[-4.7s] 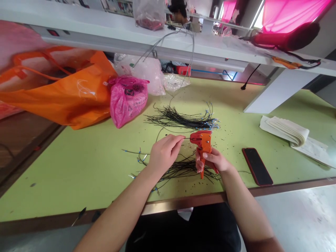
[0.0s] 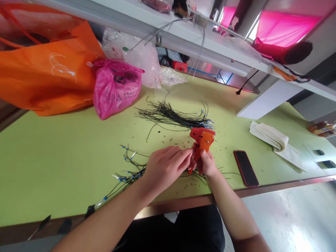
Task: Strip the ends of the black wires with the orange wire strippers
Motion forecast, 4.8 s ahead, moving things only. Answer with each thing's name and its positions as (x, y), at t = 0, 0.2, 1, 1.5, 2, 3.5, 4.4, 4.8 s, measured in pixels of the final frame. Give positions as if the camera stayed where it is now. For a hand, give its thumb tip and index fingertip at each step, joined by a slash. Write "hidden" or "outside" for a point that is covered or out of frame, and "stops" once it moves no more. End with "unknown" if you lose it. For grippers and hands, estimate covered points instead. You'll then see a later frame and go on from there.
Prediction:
orange wire strippers: (203, 143) (205, 143) (238, 137) (247, 138) (241, 137) (205, 143) (198, 149) (199, 147)
black wire: hidden hidden hidden hidden (186, 124) (183, 129) (166, 128) (166, 128)
left hand: (188, 153)/(191, 152) (188, 153)/(190, 153) (200, 172)/(201, 156) (188, 142)/(187, 137) (186, 127)/(184, 130) (198, 139)/(197, 140) (180, 139)/(181, 138) (178, 138)/(180, 137)
right hand: (203, 151)/(195, 161) (205, 150)/(197, 157) (244, 139)/(227, 138) (251, 138)/(235, 137) (243, 136)/(230, 135) (196, 153)/(191, 145) (203, 154)/(191, 161) (202, 153)/(192, 158)

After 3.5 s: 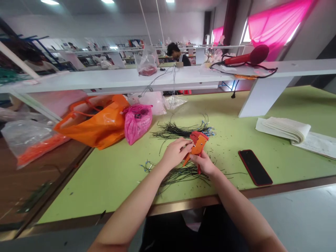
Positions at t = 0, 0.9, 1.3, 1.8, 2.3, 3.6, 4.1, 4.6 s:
orange wire strippers: (198, 146) (191, 152) (192, 150) (193, 150) (194, 149) (194, 150) (193, 149) (190, 149)
black wire: (177, 139) (165, 140) (165, 140) (165, 140) (165, 140) (165, 140) (165, 140) (164, 143)
left hand: (191, 144)/(192, 145) (175, 146)/(178, 146) (174, 146)/(176, 145) (173, 146)/(176, 146) (172, 145)/(175, 145) (173, 146)/(176, 146) (172, 146)/(175, 148) (167, 139)/(168, 145)
right hand: (189, 155)/(188, 150) (194, 155)/(188, 163) (194, 154)/(189, 161) (193, 155)/(190, 161) (195, 153)/(190, 159) (192, 155)/(192, 162) stops

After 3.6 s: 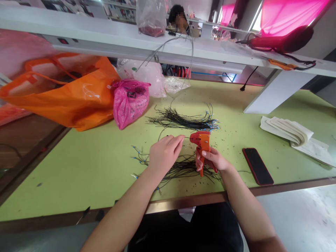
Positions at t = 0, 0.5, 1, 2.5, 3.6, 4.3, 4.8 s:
black wire: (170, 130) (170, 130) (172, 135) (168, 136) (173, 143) (185, 150) (186, 154)
left hand: (181, 139)/(182, 139) (179, 139)/(181, 141) (176, 131)/(174, 138) (167, 129)/(165, 138) (172, 141)/(172, 149) (188, 152)/(188, 161) (191, 156)/(190, 164)
right hand: (202, 152)/(199, 158) (200, 152)/(201, 158) (202, 150)/(200, 159) (212, 161)/(202, 163) (201, 154)/(192, 151) (199, 152)/(193, 155) (200, 155)/(194, 158)

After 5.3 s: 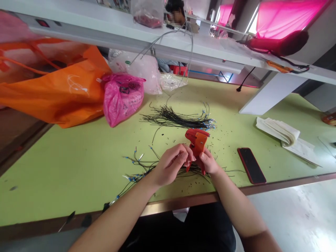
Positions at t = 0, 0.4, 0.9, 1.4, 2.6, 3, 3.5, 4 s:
orange wire strippers: (198, 144) (199, 144) (199, 145) (200, 146) (207, 147) (204, 147) stops
black wire: (182, 152) (183, 153) (183, 152) (185, 155) (189, 154) stops
right hand: (200, 155)/(191, 158) (197, 156)/(191, 158) (198, 156)/(191, 160) (197, 157)/(193, 161) (206, 158)/(199, 162) (207, 160)/(194, 159) (206, 158)/(193, 160) (204, 156)/(193, 161)

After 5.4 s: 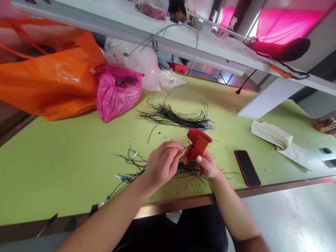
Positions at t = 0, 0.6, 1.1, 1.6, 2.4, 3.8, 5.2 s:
orange wire strippers: (198, 147) (198, 146) (196, 147) (196, 148) (196, 147) (193, 148) (207, 143)
left hand: (179, 152)/(182, 155) (182, 152)/(185, 155) (181, 151)/(183, 155) (176, 145)/(178, 150) (177, 144)/(178, 149) (176, 144)/(178, 149) (179, 141)/(180, 147)
right hand: (198, 157)/(188, 157) (197, 155)/(187, 157) (194, 157)/(187, 161) (194, 161)/(188, 164) (193, 159)/(191, 164) (196, 161)/(184, 161) (192, 150)/(194, 147)

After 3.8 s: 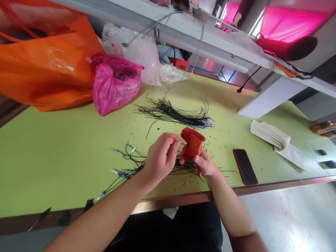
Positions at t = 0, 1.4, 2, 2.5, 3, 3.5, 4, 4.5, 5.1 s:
orange wire strippers: (193, 146) (208, 140) (212, 139) (201, 142) (199, 142) (201, 142) (201, 143) (202, 144) (209, 142)
black wire: (180, 141) (181, 142) (182, 139) (182, 143) (185, 146) stops
left hand: (176, 141)/(178, 145) (180, 138)/(180, 143) (176, 134)/(176, 140) (179, 144)/(181, 150) (180, 146)/(183, 150) (182, 147)/(183, 152) (182, 148)/(184, 154) (182, 149)/(184, 155) (180, 147)/(183, 153)
right hand: (196, 158)/(183, 157) (192, 147)/(194, 145) (195, 144)/(197, 144) (195, 147)/(189, 150) (193, 150)/(186, 153) (197, 149)/(190, 155) (196, 151)/(190, 160) (196, 152)/(191, 161) (203, 148)/(198, 152)

